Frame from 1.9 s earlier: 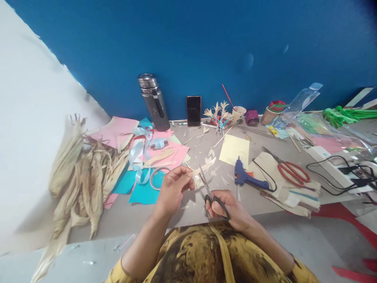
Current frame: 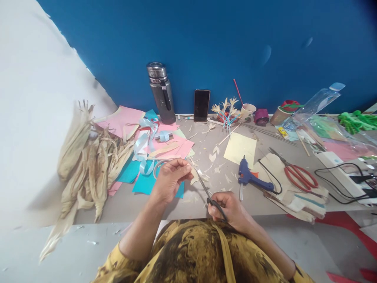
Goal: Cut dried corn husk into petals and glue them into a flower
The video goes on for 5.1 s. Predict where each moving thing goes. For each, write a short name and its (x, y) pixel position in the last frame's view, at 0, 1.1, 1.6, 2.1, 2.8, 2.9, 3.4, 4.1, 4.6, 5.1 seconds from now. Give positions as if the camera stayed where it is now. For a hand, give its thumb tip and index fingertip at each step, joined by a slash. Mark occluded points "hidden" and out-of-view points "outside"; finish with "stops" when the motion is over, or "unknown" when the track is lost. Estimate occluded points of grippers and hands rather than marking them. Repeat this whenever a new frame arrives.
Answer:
black-handled scissors: (209, 197) (210, 196) (211, 198) (211, 193) (226, 166) (225, 163) (216, 160) (210, 162) (214, 176) (209, 179)
small corn husk petal: (194, 171) (195, 173) (196, 175) (197, 174) (205, 167) (207, 167) (204, 169) (197, 168) (198, 169) (192, 170)
left hand: (194, 167)/(189, 168) (194, 169)/(188, 171) (195, 170)/(190, 172) (194, 169)/(189, 171) (203, 170)/(197, 173) (205, 171)/(199, 176) (207, 175)/(203, 180) (199, 172)/(195, 178) (199, 174)/(197, 171) (196, 175)/(191, 178)
right hand: (206, 211)/(213, 215) (209, 208)/(213, 216) (208, 211)/(213, 215) (208, 202)/(215, 213) (212, 177)/(213, 170) (210, 173)/(212, 167) (202, 171)/(206, 167) (197, 173)/(201, 169) (211, 185)/(218, 181) (213, 189)/(219, 186)

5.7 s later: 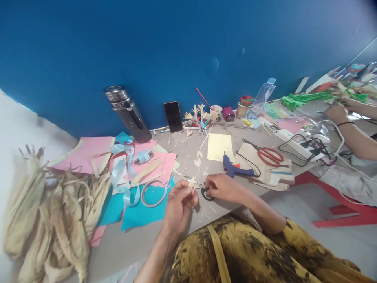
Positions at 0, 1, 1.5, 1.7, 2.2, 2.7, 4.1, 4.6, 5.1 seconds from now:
small corn husk petal: (191, 183) (204, 191) (204, 195) (205, 197) (208, 197) (208, 197) (202, 181) (201, 190) (198, 187)
left hand: (193, 187)/(190, 191) (205, 197)/(202, 198) (207, 198)/(202, 201) (208, 198)/(203, 202) (210, 200)/(205, 203) (209, 200)/(205, 204) (205, 187)/(203, 189) (202, 189)/(201, 195) (201, 191)/(198, 194)
right hand: (209, 193)/(208, 190) (204, 193)/(207, 187) (207, 189)/(208, 190) (207, 191)/(210, 191) (209, 193)/(212, 192) (215, 185)/(214, 188) (206, 184)/(205, 185) (202, 197)/(203, 183) (202, 192)/(203, 187)

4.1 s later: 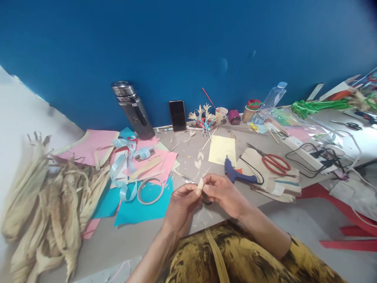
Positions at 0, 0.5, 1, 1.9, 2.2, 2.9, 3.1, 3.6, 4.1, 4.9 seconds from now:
black-handled scissors: (193, 182) (193, 182) (193, 182) (200, 189) (202, 197) (195, 204) (194, 203) (194, 208) (195, 209) (198, 201)
small corn husk petal: (200, 184) (198, 193) (196, 189) (175, 182) (176, 179) (179, 180) (178, 180) (178, 183) (178, 184) (183, 177)
left hand: (202, 190)/(200, 192) (199, 192)/(198, 198) (198, 194)/(195, 197) (177, 185)/(173, 189) (177, 181)/(174, 185) (183, 182)/(178, 188) (183, 182)/(178, 188) (181, 185)/(178, 191) (182, 187)/(179, 190) (185, 180)/(183, 183)
right hand: (204, 187)/(203, 188) (198, 200)/(201, 186) (199, 195)/(201, 190) (211, 194)/(211, 195) (209, 212)/(206, 204) (193, 216)/(200, 217) (194, 216)/(201, 217) (193, 222)/(201, 223) (196, 218)/(202, 225) (197, 210)/(201, 216)

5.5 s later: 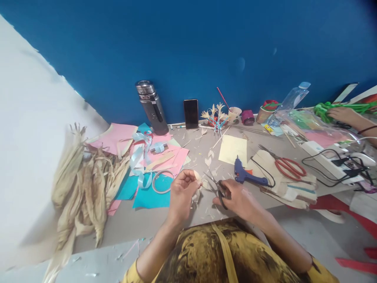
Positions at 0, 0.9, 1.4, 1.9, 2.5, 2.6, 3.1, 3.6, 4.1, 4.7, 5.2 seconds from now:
black-handled scissors: (217, 189) (210, 190) (210, 189) (210, 189) (210, 189) (210, 189) (210, 189) (210, 189) (208, 186) (204, 179) (202, 177)
small corn husk petal: (197, 177) (198, 176) (192, 169) (201, 158) (204, 163) (205, 163) (207, 170) (208, 178) (197, 159) (195, 157) (193, 160)
left hand: (201, 181)/(197, 180) (201, 181)/(198, 182) (194, 175)/(192, 174) (202, 163)/(198, 162) (209, 167)/(205, 168) (210, 168)/(206, 169) (213, 177)/(210, 174) (209, 180)/(208, 180) (197, 162)/(194, 160) stops
right hand: (215, 197)/(222, 194) (216, 197)/(217, 193) (222, 173)/(221, 177) (216, 195)/(215, 200) (208, 169)/(208, 166) (207, 169)/(207, 169) (214, 173)/(213, 178) (215, 179)/(215, 183) (218, 193)/(218, 192) (195, 182)/(204, 189) (194, 182)/(203, 189)

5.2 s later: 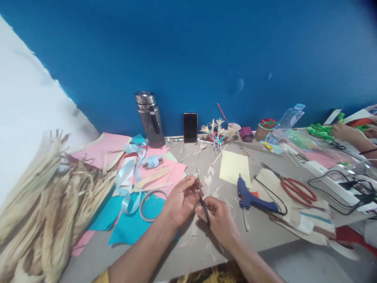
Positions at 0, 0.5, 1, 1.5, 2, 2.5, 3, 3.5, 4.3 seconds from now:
black-handled scissors: (203, 200) (202, 201) (203, 202) (215, 201) (211, 206) (211, 206) (211, 202) (204, 209) (214, 220)
small corn husk petal: (193, 178) (195, 178) (197, 178) (197, 178) (198, 182) (200, 182) (196, 179) (198, 183) (211, 192)
left hand: (195, 179)/(194, 179) (196, 181)/(193, 181) (198, 182)/(194, 183) (198, 182)/(193, 180) (201, 184)/(196, 183) (201, 186)/(197, 185) (196, 181)/(195, 177) (197, 182)/(196, 177) (210, 191)/(209, 187)
right hand: (193, 207)/(204, 216) (192, 208)/(205, 218) (194, 208)/(202, 218) (208, 209)/(214, 216) (204, 215)/(214, 224) (202, 214)/(215, 225) (209, 212)/(215, 213) (214, 221)/(212, 209) (214, 192)/(216, 199)

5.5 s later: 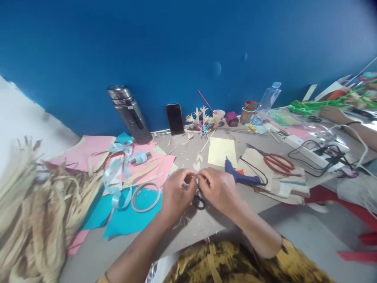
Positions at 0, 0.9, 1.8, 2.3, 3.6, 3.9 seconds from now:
small corn husk petal: (196, 178) (194, 180) (195, 178) (196, 178) (193, 169) (180, 163)
left hand: (195, 179)/(198, 178) (188, 179)/(190, 187) (191, 171)/(193, 181) (197, 182)/(193, 184) (194, 172)/(191, 177) (185, 165)/(182, 171)
right hand: (200, 176)/(199, 182) (198, 178)/(199, 184) (202, 174)/(197, 176) (207, 174)/(201, 172) (196, 174)/(193, 183) (211, 195)/(210, 205)

